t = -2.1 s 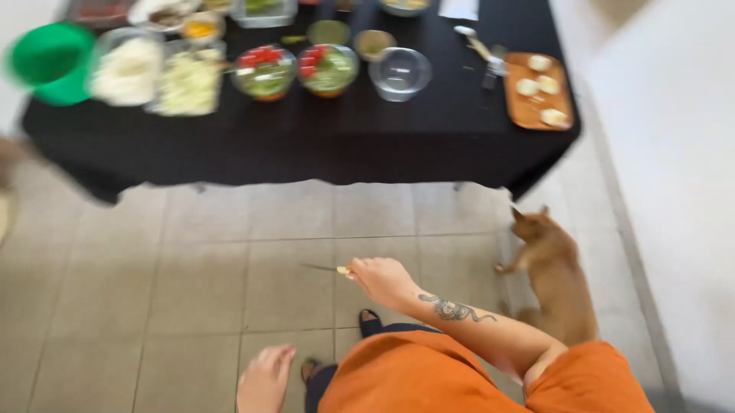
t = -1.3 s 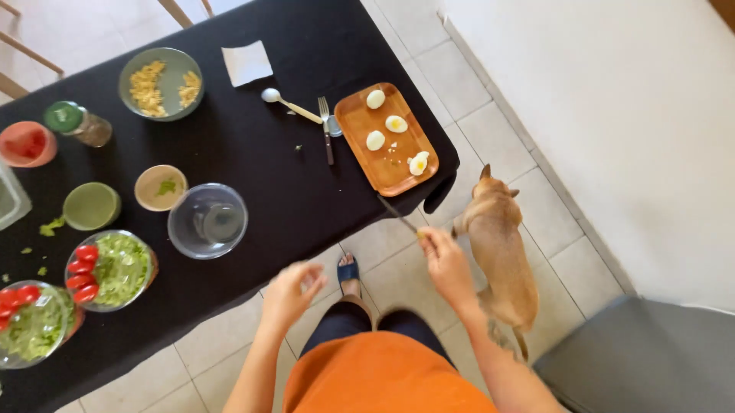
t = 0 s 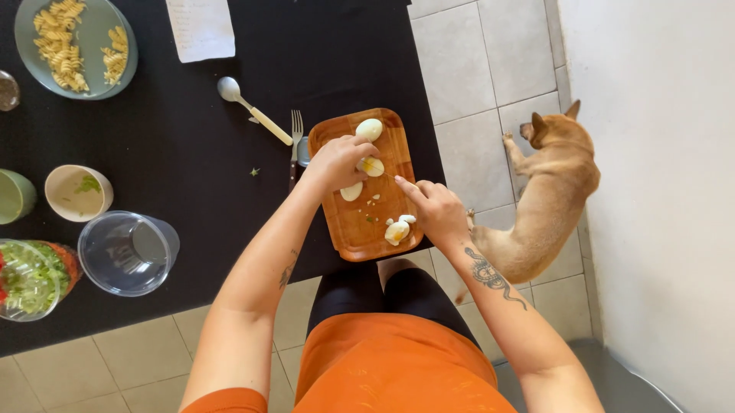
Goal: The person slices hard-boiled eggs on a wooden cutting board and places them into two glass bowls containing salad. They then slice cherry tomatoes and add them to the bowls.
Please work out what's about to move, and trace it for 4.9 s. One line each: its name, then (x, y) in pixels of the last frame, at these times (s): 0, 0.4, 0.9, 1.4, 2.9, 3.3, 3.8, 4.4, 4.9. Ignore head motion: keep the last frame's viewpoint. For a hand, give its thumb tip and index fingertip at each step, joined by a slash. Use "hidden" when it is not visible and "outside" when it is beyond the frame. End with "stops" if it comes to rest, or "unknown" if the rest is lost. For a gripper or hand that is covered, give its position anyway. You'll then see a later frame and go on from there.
knife with cream handle: hidden hidden (423, 211) (377, 206) (377, 202) (380, 202) (430, 213) (233, 231) outside
boiled egg, later an egg half: (351, 190) (351, 190) (349, 190) (357, 192) (357, 193) (359, 194) (356, 192) (263, 282) (14, 331)
left hand: (365, 180)/(374, 159) (367, 185)/(375, 157) (365, 213)/(339, 178) (352, 209)/(361, 186) (352, 206)/(359, 187) (356, 210)/(364, 194) (354, 206)/(360, 186) (245, 313)/(222, 282) outside
right hand: (422, 194)/(399, 179) (421, 197)/(397, 180) (438, 220)/(418, 206) (405, 217)/(383, 207) (404, 212)/(380, 202) (404, 217)/(382, 203) (444, 227)/(434, 203) (251, 283)/(246, 260) outside

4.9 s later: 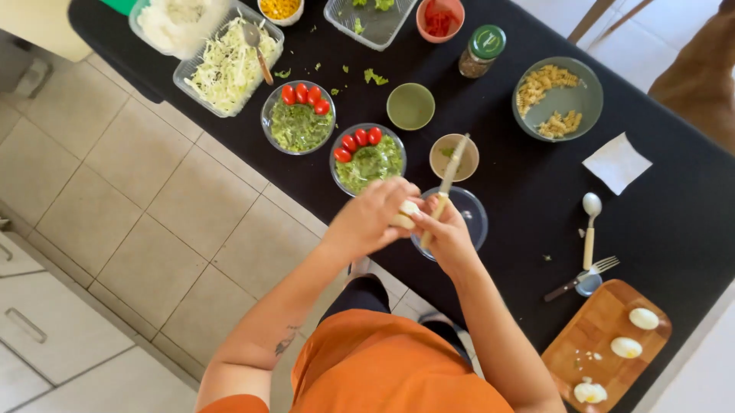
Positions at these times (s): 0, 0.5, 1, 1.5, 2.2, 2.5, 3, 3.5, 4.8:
knife with cream handle: (444, 187) (391, 150) (386, 143) (363, 151) (357, 151) (364, 151) (374, 150) (367, 155) (343, 160)
boiled egg, later an egg half: (405, 215) (342, 165) (349, 174) (341, 173) (340, 173) (339, 171) (346, 173) stops
boiled egg half: hidden (364, 170) (373, 187) (369, 187) (368, 188) (369, 187) (370, 187) (371, 188) hidden
left hand: (409, 238)/(417, 190) (354, 180)/(352, 149) (348, 184)/(352, 169) (346, 181)/(342, 172) (339, 181)/(337, 168) (345, 178)/(337, 167) (350, 179)/(344, 167) (345, 179)/(355, 171) (335, 177)/(336, 158)
right hand: (413, 213)/(432, 205) (366, 158)/(381, 162) (362, 173)/(381, 173) (363, 187)/(373, 174) (365, 190)/(371, 173) (369, 187)/(377, 174) (370, 182)/(382, 176) (369, 182)/(380, 176) (354, 188)/(360, 178)

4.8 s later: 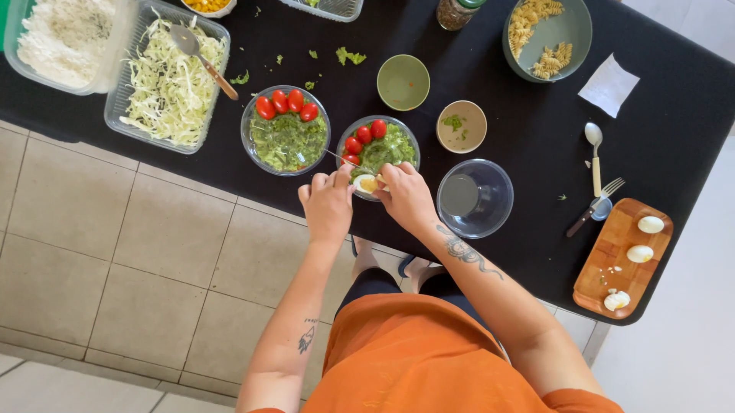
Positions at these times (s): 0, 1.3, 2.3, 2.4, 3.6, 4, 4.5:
knife with cream handle: (358, 169) (382, 170) (378, 175) (372, 190) (423, 188) (393, 179) (397, 172)
left hand: (354, 189)/(350, 168) (345, 195)/(356, 189) (350, 194)/(348, 191) (338, 202)/(335, 200) (343, 206)/(339, 202) (359, 191)/(352, 176) (364, 195)/(353, 181)
right hand: (377, 195)/(385, 184) (399, 165)/(391, 166) (391, 171)/(392, 172) (386, 186)/(387, 183) (447, 200)/(440, 190) (407, 172)/(409, 177) (410, 170)/(407, 171)

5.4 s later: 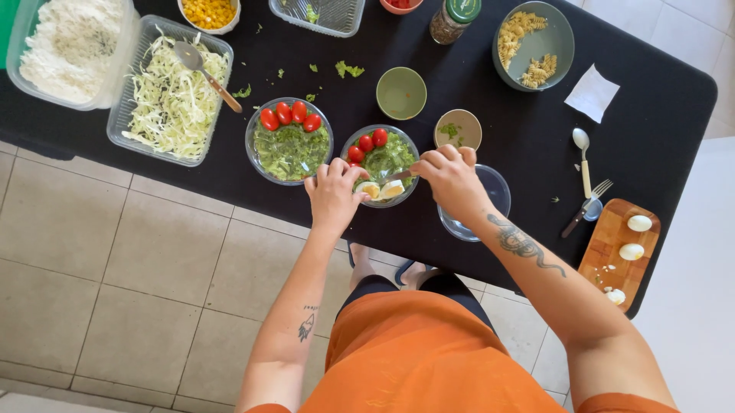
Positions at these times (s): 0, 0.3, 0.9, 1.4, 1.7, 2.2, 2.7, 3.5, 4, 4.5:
knife with cream handle: (407, 173) (407, 171) (407, 170) (423, 192) (409, 207) (409, 207) (441, 183) (444, 180) (460, 175) (551, 242)
boiled egg, later an egg half: (367, 190) (368, 192) (370, 194) (369, 190) (370, 191) (370, 191) (384, 189) hidden hidden (351, 188)
left hand: (365, 198)/(364, 181) (365, 201)/(366, 178) (367, 202)/(362, 188) (366, 196)/(366, 182) (367, 197)/(364, 183) (369, 198)/(368, 183) (395, 191)/(393, 184) (392, 183)/(389, 181) (397, 184)/(392, 180) (364, 303)/(342, 299)
right hand: (418, 173)/(416, 171) (417, 171)/(415, 166) (418, 170)/(416, 165) (443, 202)/(435, 195) (436, 232)/(419, 215) (438, 234)/(420, 214) (468, 193)/(457, 184) (466, 182)/(455, 176) (484, 178)/(473, 172) (580, 253)/(567, 244)

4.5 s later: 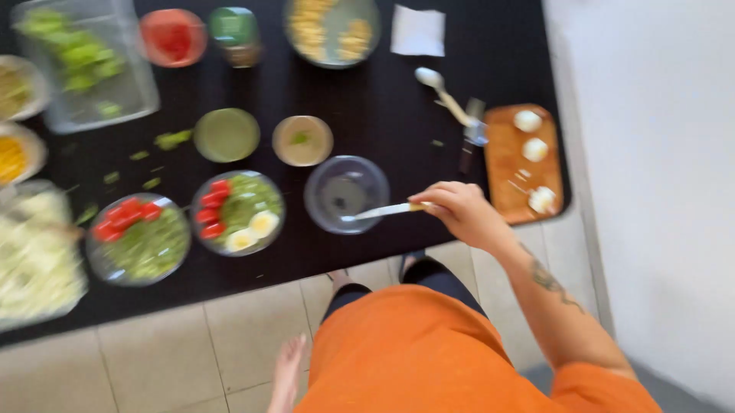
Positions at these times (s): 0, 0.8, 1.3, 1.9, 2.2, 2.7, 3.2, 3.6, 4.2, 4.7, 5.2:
knife with cream handle: (396, 209) (612, 157) (581, 131) (579, 133) (612, 128) (602, 126) (562, 125) (561, 125) (550, 125) (546, 125) (543, 129)
left hand: (302, 338)/(292, 341) (532, 133)/(550, 107) (518, 143)/(528, 119) (519, 141)/(526, 118) (524, 144)/(529, 118) (523, 140)/(529, 116) (522, 142)/(526, 119) (522, 141)/(526, 118) (523, 140)/(525, 118) (522, 139)/(526, 117) (525, 138)/(534, 118)
right hand: (425, 205)/(412, 201) (630, 168)/(620, 164) (604, 138)/(590, 131) (595, 137)/(589, 133) (628, 132)/(621, 127) (614, 131)/(606, 122) (577, 132)/(565, 125) (575, 131)/(563, 124) (571, 131)/(554, 124) (568, 133)/(548, 125) (564, 137)/(545, 129)

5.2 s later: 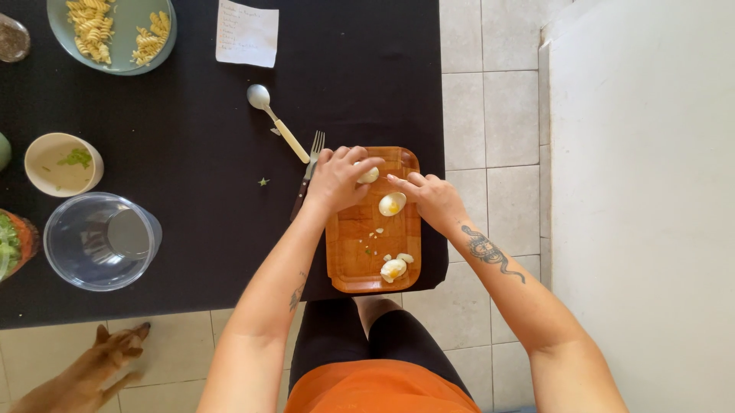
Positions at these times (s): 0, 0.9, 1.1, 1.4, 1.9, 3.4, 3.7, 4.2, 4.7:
knife with cream handle: (392, 180) (462, 182) (466, 181) (394, 166) (243, 215) outside outside outside outside
boiled egg, later an egg half: (367, 173) (369, 176) (367, 175) (362, 172) (217, 244) outside outside outside outside
left hand: (367, 188)/(375, 166) (366, 189)/(373, 172) (369, 191)/(369, 169) (374, 186)/(366, 165) (203, 226)/(214, 211) outside outside outside outside
right hand: (420, 194)/(392, 181) (476, 202)/(474, 178) (453, 199)/(447, 207) (368, 206)/(382, 186) (211, 269)/(245, 245) outside outside outside outside

